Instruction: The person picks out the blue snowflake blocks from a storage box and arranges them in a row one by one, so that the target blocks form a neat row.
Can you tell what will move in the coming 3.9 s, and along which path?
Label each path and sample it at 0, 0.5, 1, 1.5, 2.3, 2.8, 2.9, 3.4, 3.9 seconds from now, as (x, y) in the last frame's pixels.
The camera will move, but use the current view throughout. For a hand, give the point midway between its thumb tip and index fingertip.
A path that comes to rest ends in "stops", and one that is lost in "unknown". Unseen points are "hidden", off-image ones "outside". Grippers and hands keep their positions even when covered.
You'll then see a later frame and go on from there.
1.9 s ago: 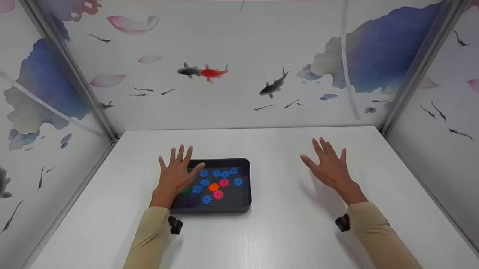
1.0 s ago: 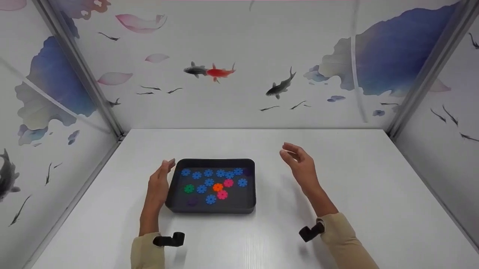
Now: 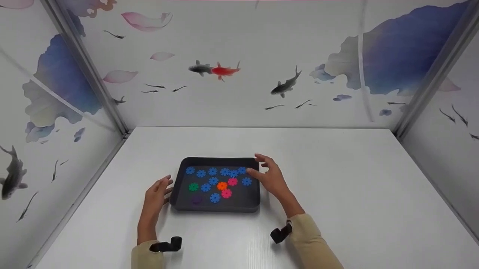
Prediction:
blue snowflake block: (246, 182) (246, 182) (246, 182) (246, 182) (246, 181) (247, 181) (248, 181) (247, 178) (258, 165)
left hand: (173, 178) (179, 186) stops
right hand: (255, 163) (250, 173) (249, 178) (249, 180) (249, 182) (251, 182) (251, 182) (250, 180) (260, 166)

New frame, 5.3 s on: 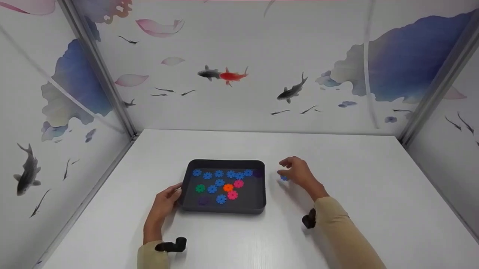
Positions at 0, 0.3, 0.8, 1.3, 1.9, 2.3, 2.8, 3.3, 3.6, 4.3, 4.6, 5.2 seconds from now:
blue snowflake block: (222, 199) (222, 199) (222, 199) (222, 199) (219, 198) (219, 199) (218, 196) (240, 174) (265, 165) (292, 171) (295, 176) (295, 176)
right hand: (282, 168) (263, 165) (232, 183) (225, 195) (222, 199) (222, 200) (223, 196) (247, 174) (269, 167) (295, 173) stops

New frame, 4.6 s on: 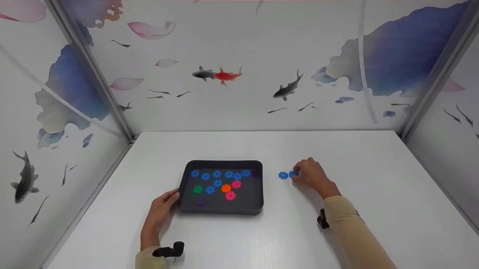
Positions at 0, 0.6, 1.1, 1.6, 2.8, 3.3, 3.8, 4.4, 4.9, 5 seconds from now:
blue snowflake block: (210, 190) (210, 190) (210, 190) (210, 190) (210, 190) (209, 193) (211, 191) (235, 169) (256, 164) (261, 164)
right hand: (296, 175) (294, 174) (267, 161) (237, 168) (213, 190) (215, 193) (217, 193) (240, 170) (261, 165) (266, 166)

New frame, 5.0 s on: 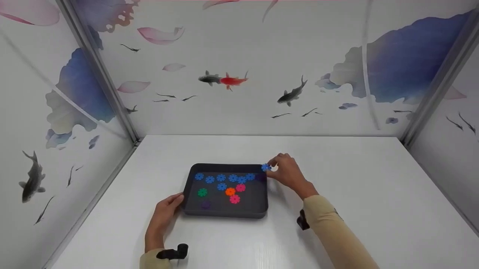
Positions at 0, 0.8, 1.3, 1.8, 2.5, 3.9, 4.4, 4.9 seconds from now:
blue snowflake block: (266, 167) (300, 171) (307, 179) (306, 181) hidden (306, 181) stops
right hand: (270, 170) (303, 174) (310, 181) (308, 181) (279, 169) (230, 181) (227, 185) (226, 186)

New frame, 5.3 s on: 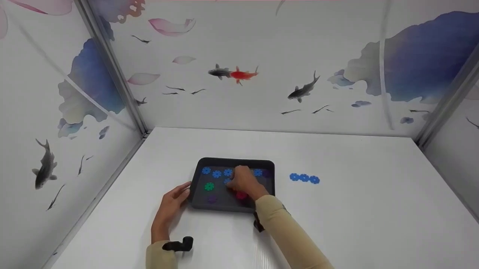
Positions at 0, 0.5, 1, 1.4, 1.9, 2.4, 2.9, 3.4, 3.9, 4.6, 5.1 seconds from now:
blue snowflake block: (228, 182) (221, 203) (221, 203) (221, 203) (222, 197) (223, 195) (224, 194) (226, 192) (246, 173) (294, 164) (320, 171)
right hand: (234, 186) (234, 181) (227, 195) (226, 201) (227, 197) (229, 196) (229, 195) (230, 193) (251, 176) (298, 166) (323, 173)

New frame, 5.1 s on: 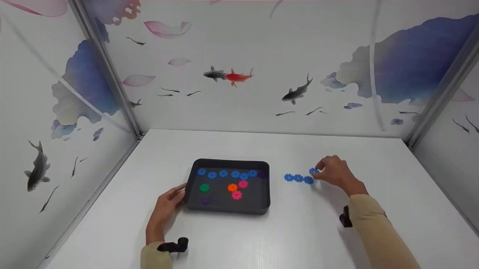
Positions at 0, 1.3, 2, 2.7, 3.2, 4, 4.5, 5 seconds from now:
blue snowflake block: (314, 171) (319, 181) stops
right hand: (317, 174) (298, 161) (256, 163) (256, 169) (255, 171) (254, 175) stops

